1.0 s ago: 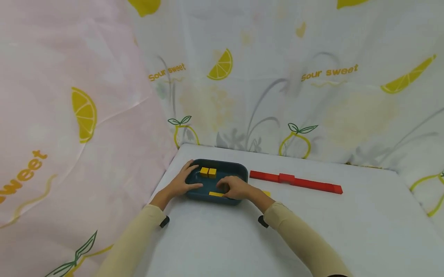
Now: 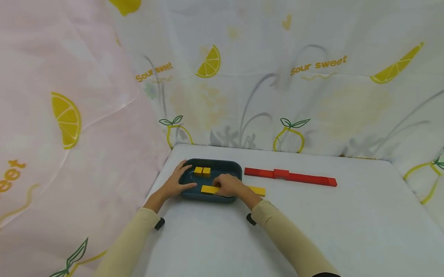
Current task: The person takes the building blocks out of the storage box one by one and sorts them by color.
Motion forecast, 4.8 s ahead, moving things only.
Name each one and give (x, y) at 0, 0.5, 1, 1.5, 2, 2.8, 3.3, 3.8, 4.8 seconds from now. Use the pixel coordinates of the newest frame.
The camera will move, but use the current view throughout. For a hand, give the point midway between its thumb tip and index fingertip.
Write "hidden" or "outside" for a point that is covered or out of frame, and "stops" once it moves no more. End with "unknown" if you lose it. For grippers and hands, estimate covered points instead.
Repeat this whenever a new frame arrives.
long yellow block: (212, 189) (210, 187) (211, 181) (212, 179) (213, 178) (239, 174) (271, 183) (281, 193) (277, 193)
right hand: (210, 192) (206, 188) (207, 182) (207, 181) (208, 179) (235, 175) (267, 185) (277, 195) (273, 196)

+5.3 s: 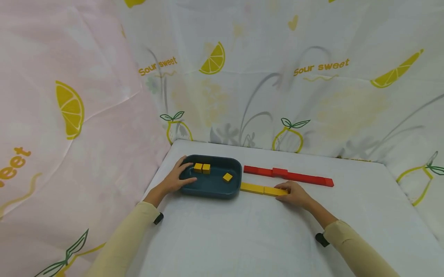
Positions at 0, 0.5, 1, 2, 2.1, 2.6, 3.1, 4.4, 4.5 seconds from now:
right hand: (271, 193) (271, 193) (271, 193) (270, 193) (269, 193) (269, 179) (219, 171) (199, 167) (199, 168)

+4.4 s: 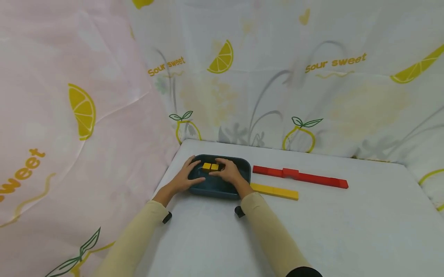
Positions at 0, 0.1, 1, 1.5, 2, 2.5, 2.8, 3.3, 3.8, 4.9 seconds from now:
yellow cube: (214, 168) (215, 168) (210, 175) (208, 180) (208, 181) (209, 183) (209, 183) (209, 181) (211, 179) (266, 161)
right hand: (207, 167) (208, 168) (205, 176) (203, 181) (203, 184) (204, 185) (204, 186) (204, 185) (205, 181) (259, 165)

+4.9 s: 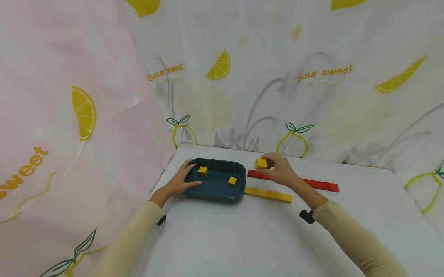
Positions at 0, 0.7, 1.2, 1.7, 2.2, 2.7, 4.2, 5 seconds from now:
yellow cube: (261, 164) (299, 193) (299, 198) stops
right hand: (254, 168) (293, 196) (292, 201) (292, 201) (291, 200) (292, 200) (290, 200) (289, 186)

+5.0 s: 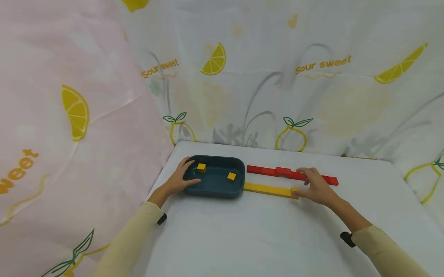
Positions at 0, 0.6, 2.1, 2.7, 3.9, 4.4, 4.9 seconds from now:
yellow cube: (201, 168) (201, 168) (196, 174) (200, 175) (220, 167) (242, 167) (268, 172)
right hand: (288, 181) (211, 170) (191, 175) (194, 176) (211, 168) (233, 171) (259, 175)

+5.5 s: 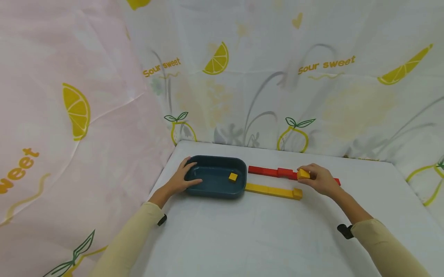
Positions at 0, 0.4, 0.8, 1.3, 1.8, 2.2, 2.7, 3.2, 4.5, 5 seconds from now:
yellow cube: (303, 174) (314, 187) (312, 196) (308, 195) stops
right hand: (295, 176) (305, 188) (303, 197) (300, 196) (297, 195) (298, 195) (298, 194) (279, 175) (227, 182) (227, 175)

